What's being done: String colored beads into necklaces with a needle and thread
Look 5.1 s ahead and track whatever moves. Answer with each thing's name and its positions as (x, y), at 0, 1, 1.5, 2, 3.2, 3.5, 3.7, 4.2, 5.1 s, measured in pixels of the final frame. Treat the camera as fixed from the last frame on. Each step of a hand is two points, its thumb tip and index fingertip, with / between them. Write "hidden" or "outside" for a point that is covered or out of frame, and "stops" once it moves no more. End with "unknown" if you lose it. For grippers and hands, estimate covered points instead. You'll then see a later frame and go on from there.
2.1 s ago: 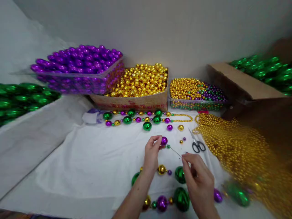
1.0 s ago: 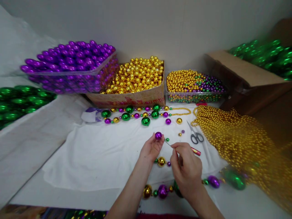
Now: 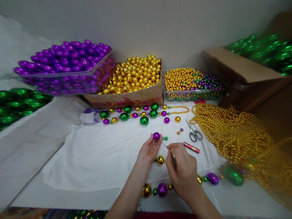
long beading needle: (164, 145) (164, 144) (163, 145) (161, 144) (161, 143) (159, 141) (162, 141) (166, 146) (157, 133)
medium purple bead: (156, 136) (156, 137) (155, 137) (155, 137) (156, 138) (154, 136) (149, 132) (152, 134) (166, 145)
left hand: (153, 135)/(154, 135) (153, 135)/(153, 135) (153, 135)/(154, 135) (152, 135)/(153, 135) (154, 136)/(156, 136) (152, 136)/(153, 134) (147, 132)/(147, 129) (150, 135)/(151, 129) (163, 141)/(167, 139)
right hand: (171, 153)/(166, 155) (170, 152)/(165, 154) (169, 152)/(164, 154) (166, 150)/(162, 152) (163, 147)/(161, 150) (164, 147)/(160, 148) (172, 150)/(169, 150) (177, 160)/(173, 155) (168, 149)/(172, 149)

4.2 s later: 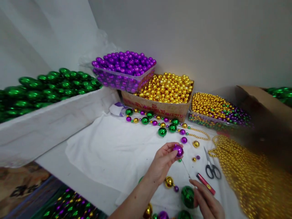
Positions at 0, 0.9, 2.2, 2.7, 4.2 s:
long beading needle: (185, 168) (179, 150) (197, 154) (191, 159) (184, 168)
medium purple bead: (178, 151) (188, 168) (194, 177) (193, 179) hidden
small green bead: hidden hidden hidden (179, 156) (174, 151)
left hand: (178, 151)/(179, 145) (189, 163)/(191, 162) (180, 158)/(184, 153) (179, 155)/(178, 154) (174, 153)/(174, 148)
right hand: (196, 190)/(190, 182) (189, 173)/(191, 175) (206, 167)/(206, 171) (207, 180)/(203, 177) (197, 187)/(192, 183)

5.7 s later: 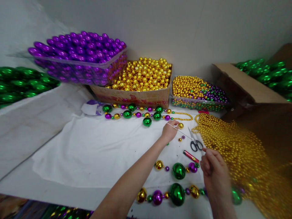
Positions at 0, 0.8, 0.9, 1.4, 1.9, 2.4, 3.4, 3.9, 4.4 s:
long beading needle: (185, 134) (187, 139) (182, 142) (176, 154) (173, 153) (168, 151) (164, 134) (186, 136) (199, 141)
medium purple bead: (193, 167) (186, 163) (188, 166) (189, 177) (184, 168) (179, 165) (173, 160) (178, 159) (190, 167)
small green bead: (198, 165) (188, 162) (192, 165) (191, 176) hidden hidden hidden (180, 160) (195, 171)
medium gold bead: (181, 126) (163, 143) (164, 142) (161, 145) (161, 145) (162, 145) (173, 154) (186, 161) (201, 172)
left hand: (178, 129)/(181, 125) (160, 142)/(164, 140) (161, 142)/(164, 140) (159, 142)/(161, 142) (159, 143)/(160, 142) (160, 143)/(162, 142) (172, 141)/(179, 141) (172, 141)/(176, 141) (183, 141)/(189, 140)
right hand: (208, 152)/(205, 151) (207, 151)/(204, 152) (206, 155)/(205, 156) (199, 167)/(196, 166) (186, 168)/(182, 166) (173, 159)/(169, 161) (178, 152)/(176, 151) (200, 151)/(201, 153) (209, 157)/(211, 158)

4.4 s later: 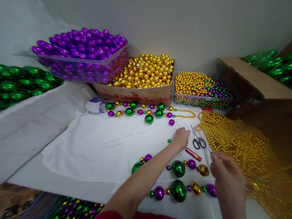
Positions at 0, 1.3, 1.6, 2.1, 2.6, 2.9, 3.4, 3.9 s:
long beading needle: (202, 139) (188, 135) (185, 137) (180, 149) (178, 150) (179, 146) (162, 134) (167, 143)
medium purple bead: (192, 164) (191, 164) (191, 164) (187, 168) (186, 167) (189, 163) (186, 162) (183, 161)
medium gold bead: (203, 170) (199, 161) (199, 162) (193, 169) (192, 168) (194, 160) (176, 158) (176, 158)
small purple bead: hidden (168, 141) (167, 141) (165, 141) (165, 141) (163, 137) (178, 153) hidden
left hand: (186, 139)/(191, 138) (166, 143)/(167, 138) (166, 142)/(167, 138) (164, 142)/(164, 139) (165, 143)/(163, 140) (166, 138)/(162, 134) (178, 149)/(177, 151) (175, 147)/(174, 149)
right hand: (212, 155)/(214, 156) (213, 147)/(216, 151) (211, 149)/(214, 151) (201, 159)/(201, 159) (197, 160)/(197, 159) (193, 153)/(192, 152) (180, 157)/(180, 146) (182, 153)/(182, 156)

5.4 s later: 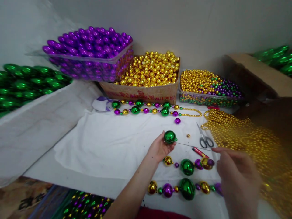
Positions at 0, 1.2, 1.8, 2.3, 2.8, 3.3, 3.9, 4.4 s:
long beading needle: (194, 146) (199, 151) (185, 153) (199, 151) (193, 154) (185, 157) (179, 150) (168, 133)
medium purple bead: (199, 164) (205, 170) (194, 176) (202, 166) (200, 174) hidden hidden hidden
medium gold bead: (206, 163) (216, 170) (195, 169) (212, 168) (207, 174) (193, 172) (188, 161) (185, 155)
small purple bead: (211, 163) (222, 170) (199, 169) (220, 171) (214, 175) hidden hidden hidden
large green bead: (170, 137) (165, 140) (169, 143) (172, 141) (172, 145) (171, 144) (171, 144) (182, 143)
left hand: (166, 132)/(171, 136) (159, 136)/(165, 138) (164, 139)/(167, 141) (171, 142)/(171, 138) (174, 152)/(172, 138) (173, 150)/(170, 136) (173, 150)/(170, 137) (180, 152)/(188, 140)
right hand: (220, 153)/(221, 155) (230, 161)/(228, 161) (202, 169)/(199, 165) (233, 162)/(228, 159) (222, 169)/(219, 168) (198, 176)/(192, 174) (188, 161)/(181, 159) (190, 150)/(189, 151)

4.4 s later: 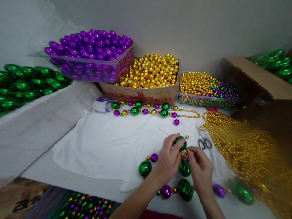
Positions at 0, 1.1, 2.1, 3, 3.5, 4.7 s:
long beading needle: (167, 134) (181, 132) (213, 139) (204, 140) (198, 145) (182, 131)
medium gold bead: (183, 156) (186, 149) hidden (175, 158) stops
large green bead: (180, 144) (196, 158) (203, 155) (185, 153) stops
small gold bead: (187, 137) (187, 137) (187, 137) (183, 133) (181, 131) (189, 146)
strand of large multicolored beads: (166, 192) (167, 190) (170, 196) (168, 200) stops
left hand: (178, 153)/(186, 141) (188, 137)/(190, 143) (215, 171)/(206, 150) (188, 139)/(190, 139) (181, 131)/(183, 131) (191, 142)/(188, 143)
right hand: (188, 151)/(187, 151) (195, 150)/(191, 152) (237, 146)/(239, 149) (214, 151)/(214, 153) (206, 156)/(202, 152) (190, 150)/(189, 146)

